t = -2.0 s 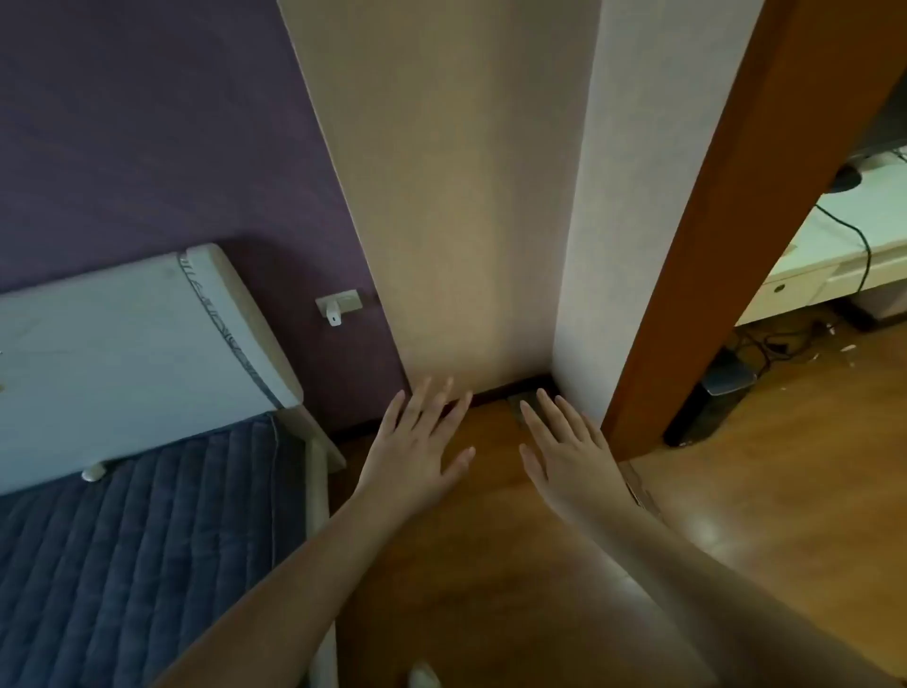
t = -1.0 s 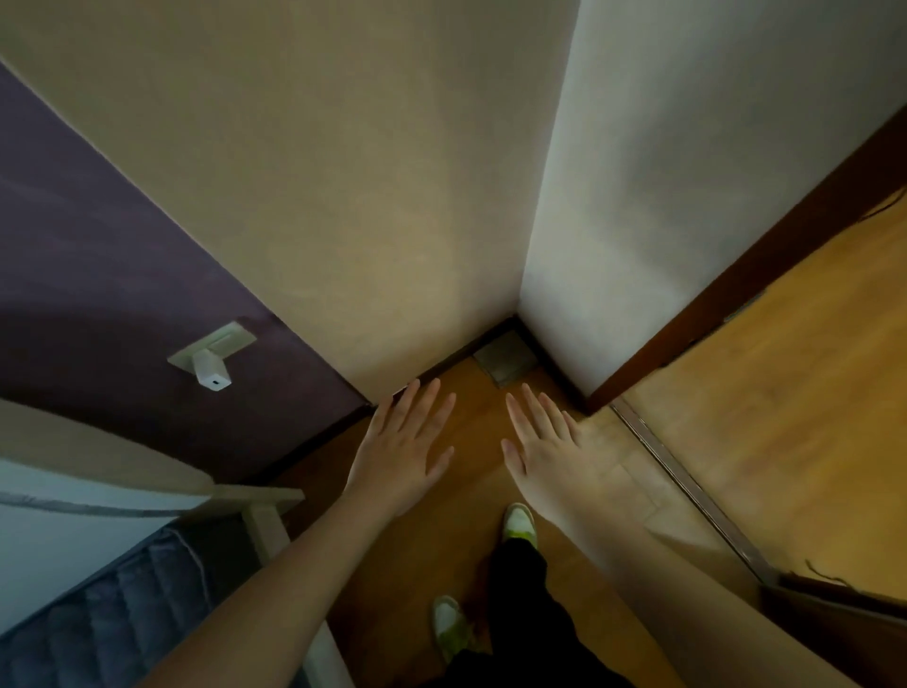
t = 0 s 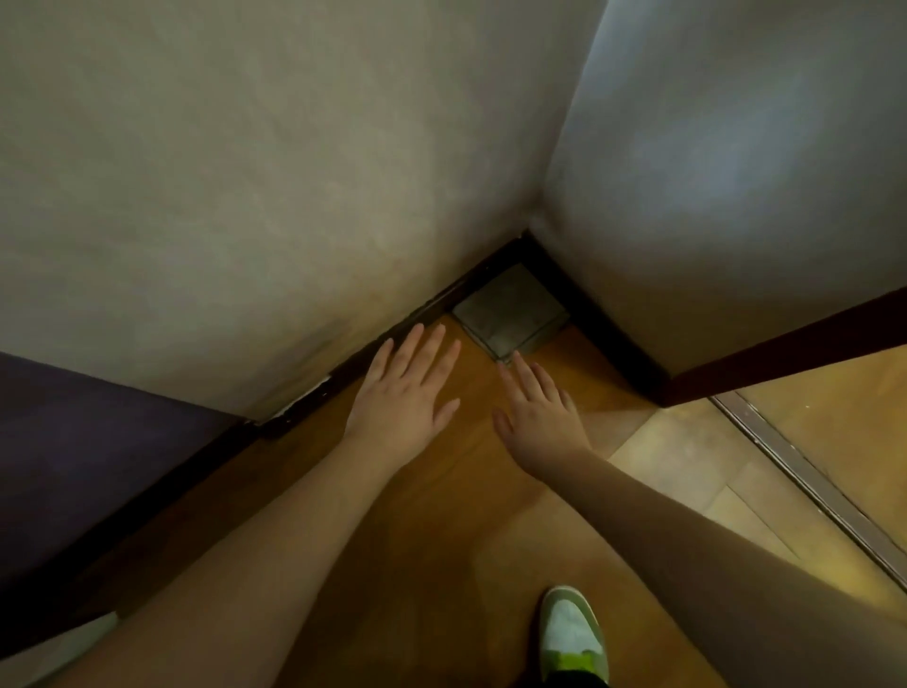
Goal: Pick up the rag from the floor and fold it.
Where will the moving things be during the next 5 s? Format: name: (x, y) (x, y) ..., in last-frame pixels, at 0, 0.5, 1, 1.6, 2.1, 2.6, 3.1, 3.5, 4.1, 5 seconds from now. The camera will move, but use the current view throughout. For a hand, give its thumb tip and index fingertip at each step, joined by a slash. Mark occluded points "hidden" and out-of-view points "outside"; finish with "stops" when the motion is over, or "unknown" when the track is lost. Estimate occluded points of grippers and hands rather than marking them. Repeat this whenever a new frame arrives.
gray rag: (510, 311) (510, 311) (491, 374) (462, 456) (455, 471) (455, 472) (458, 469) (467, 476) (469, 453) (482, 457)
left hand: (461, 395)/(454, 334) (454, 414)/(447, 372) (457, 436)/(455, 394) (420, 498)/(442, 469) (424, 494)/(428, 491) (416, 449)/(414, 452) (426, 465)/(408, 466) (451, 469)/(450, 451) (459, 449)/(452, 421) (450, 435)/(467, 440)
right hand: (489, 411)/(501, 361) (487, 382)/(485, 352) (489, 448)/(485, 415) (502, 503)/(487, 479) (496, 495)/(494, 483) (481, 456)/(488, 440) (479, 455)/(489, 430) (481, 484)/(472, 434) (477, 458)/(467, 438) (496, 438)/(485, 463)

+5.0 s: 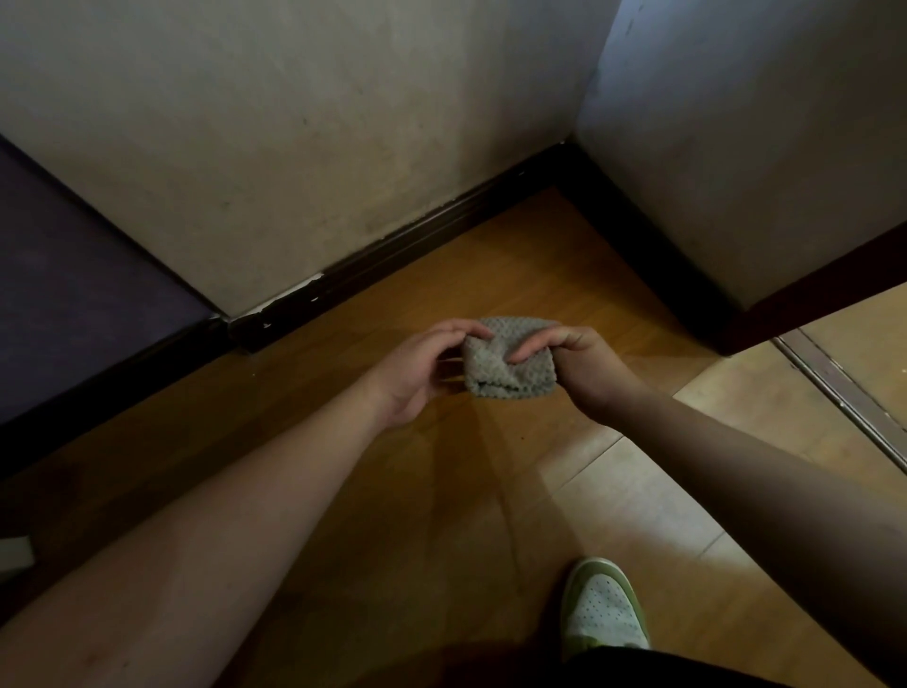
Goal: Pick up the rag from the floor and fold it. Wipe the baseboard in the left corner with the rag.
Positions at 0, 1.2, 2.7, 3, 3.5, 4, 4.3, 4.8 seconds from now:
gray rag: (509, 357) (525, 376) (329, 365) (246, 404) (212, 433) (132, 451) (46, 472) (129, 418)
left hand: (466, 338)/(489, 339) (509, 405)/(531, 336) (334, 386)/(315, 350) (259, 420)/(222, 402) (238, 441)/(190, 441) (154, 458)/(103, 466) (70, 475)/(40, 479) (155, 415)/(142, 420)
right hand: (526, 344)/(513, 362) (522, 403)/(530, 351) (365, 383)/(364, 327) (346, 418)/(320, 375) (356, 411)/(330, 383) stops

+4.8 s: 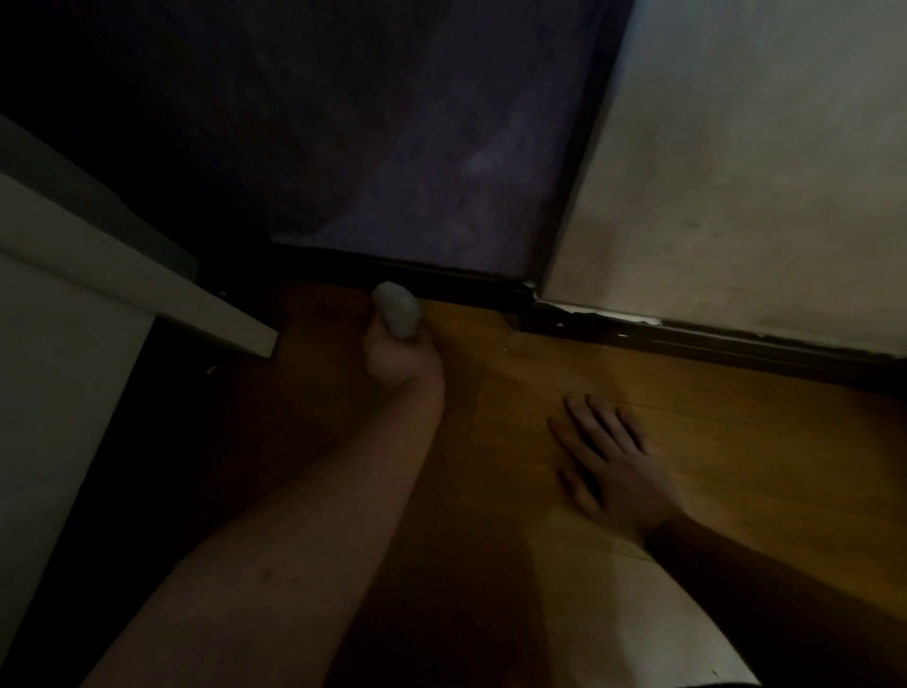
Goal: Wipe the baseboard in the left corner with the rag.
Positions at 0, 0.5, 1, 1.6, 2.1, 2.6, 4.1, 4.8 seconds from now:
gray rag: (398, 309) (504, 331) (309, 309) (508, 321) (291, 281) (400, 274) (652, 464) (831, 453)
left hand: (416, 323)/(403, 317) (518, 357)/(493, 323) (327, 320)/(314, 316) (534, 348)/(492, 311) (277, 298)/(283, 282) (430, 297)/(376, 269) (636, 473)/(653, 411) (613, 507)/(616, 423)

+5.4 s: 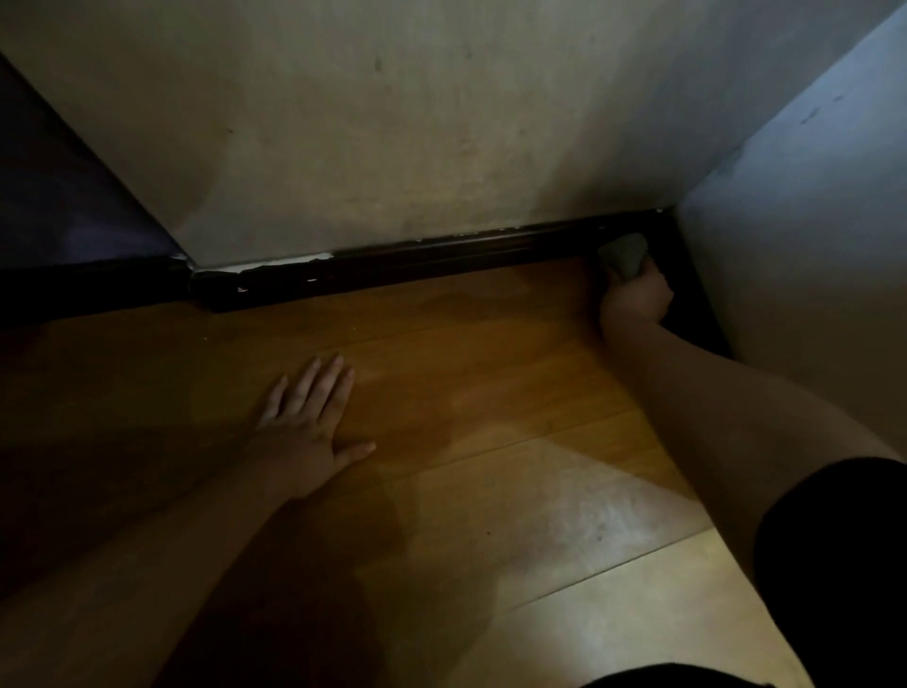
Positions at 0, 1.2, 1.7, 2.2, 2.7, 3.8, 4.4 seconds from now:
gray rag: (624, 257) (616, 241) (465, 273) (655, 231) (561, 240) (425, 283) (219, 340)
left hand: (373, 440)/(346, 365) (374, 441)/(346, 366) (375, 443)/(349, 370) (375, 441)/(347, 367) (375, 441)/(347, 368) (275, 458)/(232, 372) (239, 465)/(203, 395)
right hand: (609, 268)/(633, 256) (596, 247)/(634, 236) (453, 293)/(482, 259) (646, 244)/(673, 219) (552, 254)/(578, 233) (400, 294)/(438, 273) (225, 366)/(235, 313)

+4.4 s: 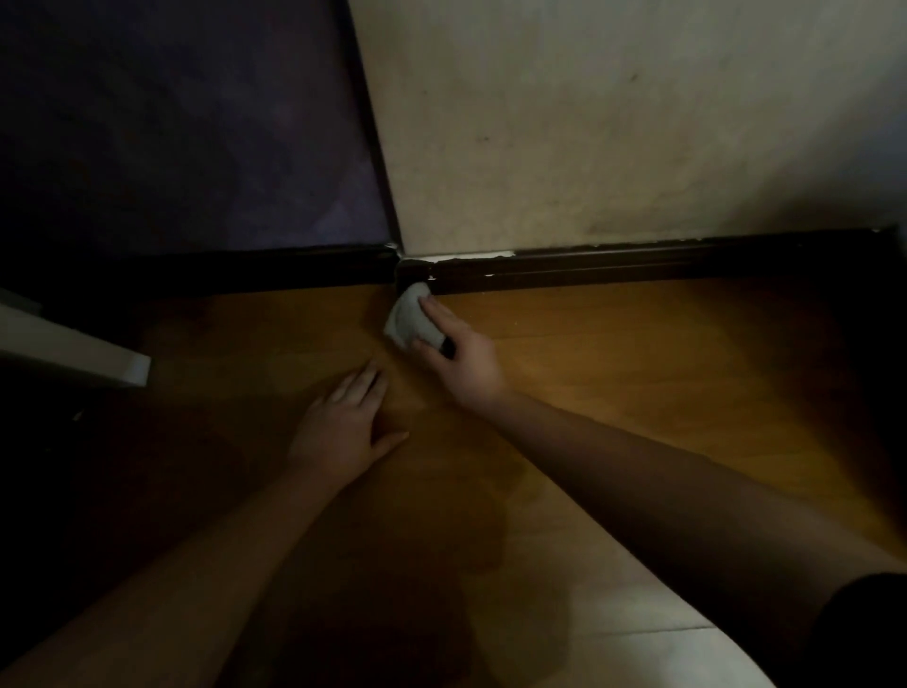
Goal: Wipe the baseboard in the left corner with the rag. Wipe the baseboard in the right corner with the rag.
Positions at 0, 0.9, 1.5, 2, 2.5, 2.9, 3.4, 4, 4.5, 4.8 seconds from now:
gray rag: (414, 318) (405, 298) (513, 266) (726, 293) (690, 408) (782, 558) outside (813, 638) (776, 462) (814, 424)
left hand: (410, 429)/(386, 365) (387, 438)/(364, 356) (387, 438)/(371, 352) (512, 462)/(509, 368) (523, 447)/(510, 366) (795, 612)/(833, 484) outside/(816, 628) (802, 669)/(812, 593) (759, 486)/(784, 433) (790, 442)/(829, 400)
right hand: (417, 341)/(427, 297) (402, 327)/(416, 288) (522, 276)/(534, 246) (734, 296)/(760, 283) (686, 413)/(711, 390) (786, 573)/(807, 521) outside/(878, 677) outside/(839, 625) (771, 591)/(812, 561) (759, 591)/(794, 560)

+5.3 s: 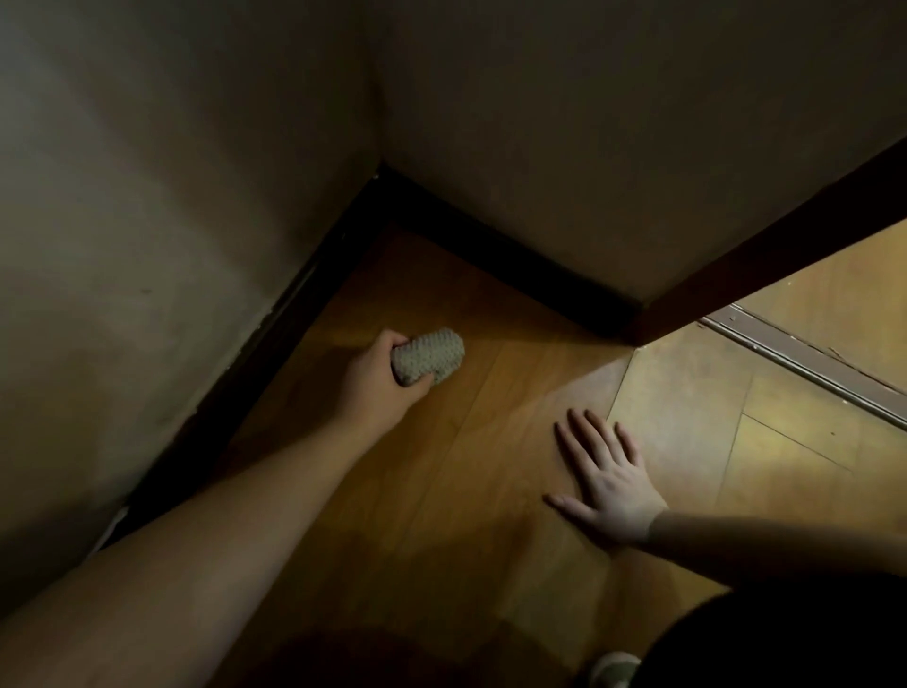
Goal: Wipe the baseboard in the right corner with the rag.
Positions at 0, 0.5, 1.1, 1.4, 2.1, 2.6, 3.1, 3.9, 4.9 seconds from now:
gray rag: (428, 357) (440, 296) (432, 278) (447, 285) (407, 258) (436, 248) (539, 311) (576, 336) (443, 235)
left hand: (433, 378)/(410, 348) (439, 318)/(412, 274) (434, 298)/(411, 258) (446, 305)/(424, 265) (404, 273)/(382, 243) (452, 269)/(428, 244) (556, 330)/(530, 308) (573, 358)/(562, 319) (459, 256)/(430, 232)
right hand: (547, 494)/(560, 419) (599, 504)/(593, 428) (595, 532)/(605, 457) (611, 559)/(613, 480) (555, 489)/(566, 428) (554, 491)/(562, 431) (560, 488)/(565, 427) (592, 501)/(596, 442) (591, 503)/(594, 443)

